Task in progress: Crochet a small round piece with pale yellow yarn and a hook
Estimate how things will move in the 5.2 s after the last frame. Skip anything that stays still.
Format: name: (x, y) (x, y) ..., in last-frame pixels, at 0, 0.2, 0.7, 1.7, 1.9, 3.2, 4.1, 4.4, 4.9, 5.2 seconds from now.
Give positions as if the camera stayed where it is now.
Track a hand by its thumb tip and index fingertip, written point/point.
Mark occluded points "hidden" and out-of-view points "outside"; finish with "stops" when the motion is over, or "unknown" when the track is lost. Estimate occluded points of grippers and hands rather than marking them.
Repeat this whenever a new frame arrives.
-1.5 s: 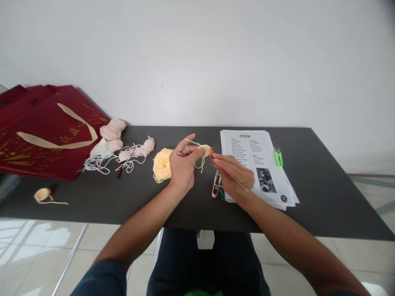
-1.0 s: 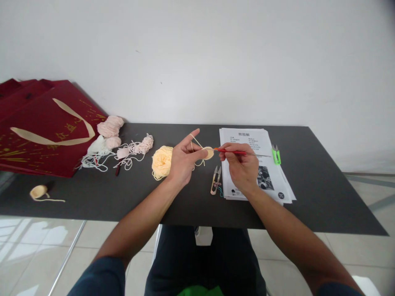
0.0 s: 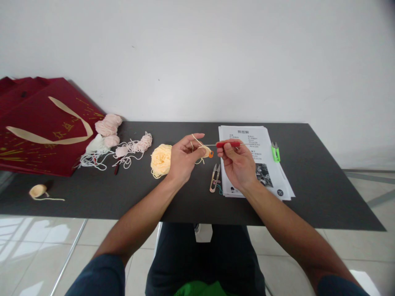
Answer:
red-handled crochet hook: (229, 144) (227, 144) (223, 152) (227, 146) (229, 147) (229, 145) (224, 148) (227, 148) (235, 148) (235, 149)
small pale yellow crochet piece: (207, 152) (205, 150) (204, 150) (204, 150) (205, 152) (197, 155) (205, 152) stops
right hand: (225, 142)/(226, 143) (223, 143)/(223, 144) (217, 150)/(218, 144) (221, 147)/(221, 144) (223, 147)/(226, 145) (227, 145)/(228, 143) (220, 147)/(222, 146) (223, 148)/(226, 147) (228, 148)/(233, 147) (227, 148)/(232, 148)

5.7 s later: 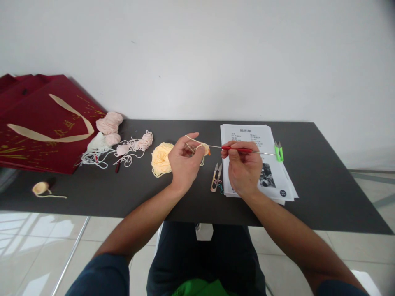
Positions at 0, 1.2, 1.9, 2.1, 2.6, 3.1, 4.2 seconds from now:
red-handled crochet hook: (237, 150) (222, 162) (232, 154) (234, 154) (236, 143) (228, 145) (232, 146)
left hand: (206, 145)/(198, 135) (204, 143)/(196, 130) (206, 147)/(198, 131) (204, 148)/(199, 129) (208, 149)/(205, 135) (209, 146)/(206, 138) (211, 148)/(204, 130)
right hand: (229, 148)/(234, 147) (213, 162)/(211, 154) (223, 152)/(223, 153) (224, 153)/(225, 152) (230, 143)/(234, 143) (224, 143)/(224, 143) (227, 146)/(231, 143)

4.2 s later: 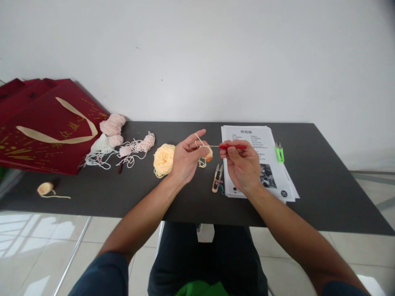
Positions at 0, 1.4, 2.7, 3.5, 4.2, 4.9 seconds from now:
red-handled crochet hook: (233, 146) (226, 148) (238, 149) (225, 164) (233, 149) (238, 145)
left hand: (212, 149)/(206, 131) (212, 148)/(202, 125) (208, 149)/(203, 133) (204, 144)/(196, 133) (209, 148)/(202, 130) (207, 149)/(204, 134)
right hand: (228, 146)/(232, 144) (223, 148)/(223, 146) (230, 149)/(235, 148) (217, 164)/(216, 158) (225, 149)/(227, 147) (232, 145)/(236, 145)

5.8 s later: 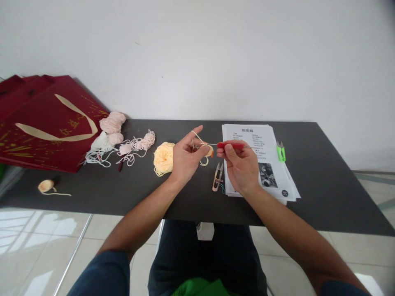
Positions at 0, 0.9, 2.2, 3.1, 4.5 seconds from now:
left hand: (211, 146)/(202, 127) (208, 147)/(204, 128) (213, 149)/(210, 136) (209, 148)/(203, 133) (210, 148)/(205, 131)
right hand: (226, 144)/(227, 143) (230, 145)/(235, 143) (224, 147)/(224, 145) (229, 148)/(234, 146) (228, 149)/(229, 148)

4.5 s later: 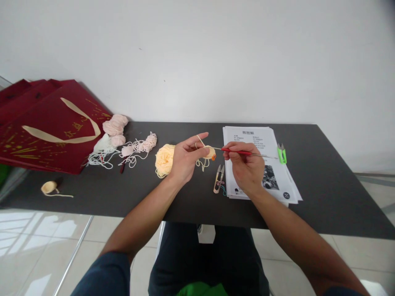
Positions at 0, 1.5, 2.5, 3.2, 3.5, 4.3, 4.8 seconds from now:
red-handled crochet hook: (237, 151) (230, 147) (236, 149) (239, 149) (234, 146) (234, 134) (234, 139)
small pale yellow crochet piece: (210, 153) (209, 153) (207, 155) (197, 157) (206, 152) (216, 141) (213, 146)
left hand: (211, 150)/(206, 133) (211, 148)/(208, 136) (211, 151)/(209, 134) (202, 154)/(209, 144) (212, 152)/(212, 143) (222, 139)/(218, 126) (219, 142)/(214, 130)
right hand: (229, 151)/(231, 150) (226, 146)/(226, 145) (230, 149)/(234, 147) (233, 150)/(237, 148) (230, 146)/(232, 146) (225, 132)/(230, 132) (227, 137)/(228, 138)

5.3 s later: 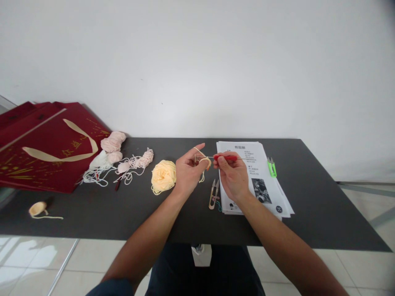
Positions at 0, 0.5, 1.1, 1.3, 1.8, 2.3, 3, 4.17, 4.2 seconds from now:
red-handled crochet hook: (226, 157) (231, 159) (230, 162) (225, 169) (219, 172) (231, 160) (234, 159) (218, 174) (218, 174)
left hand: (210, 159)/(204, 144) (205, 157)/(200, 144) (200, 157)/(200, 150) (197, 157)/(199, 152) (204, 155)/(197, 144) (208, 161)/(204, 145) (205, 161)/(204, 149) (206, 155)/(201, 144) (206, 155)/(201, 144)
right hand: (218, 157)/(221, 156) (221, 159)/(228, 157) (218, 162)/(224, 161) (214, 167)/(217, 166) (211, 171)/(210, 167) (218, 160)/(224, 159) (222, 159)/(229, 157) (209, 172)/(208, 166) (209, 172)/(208, 167)

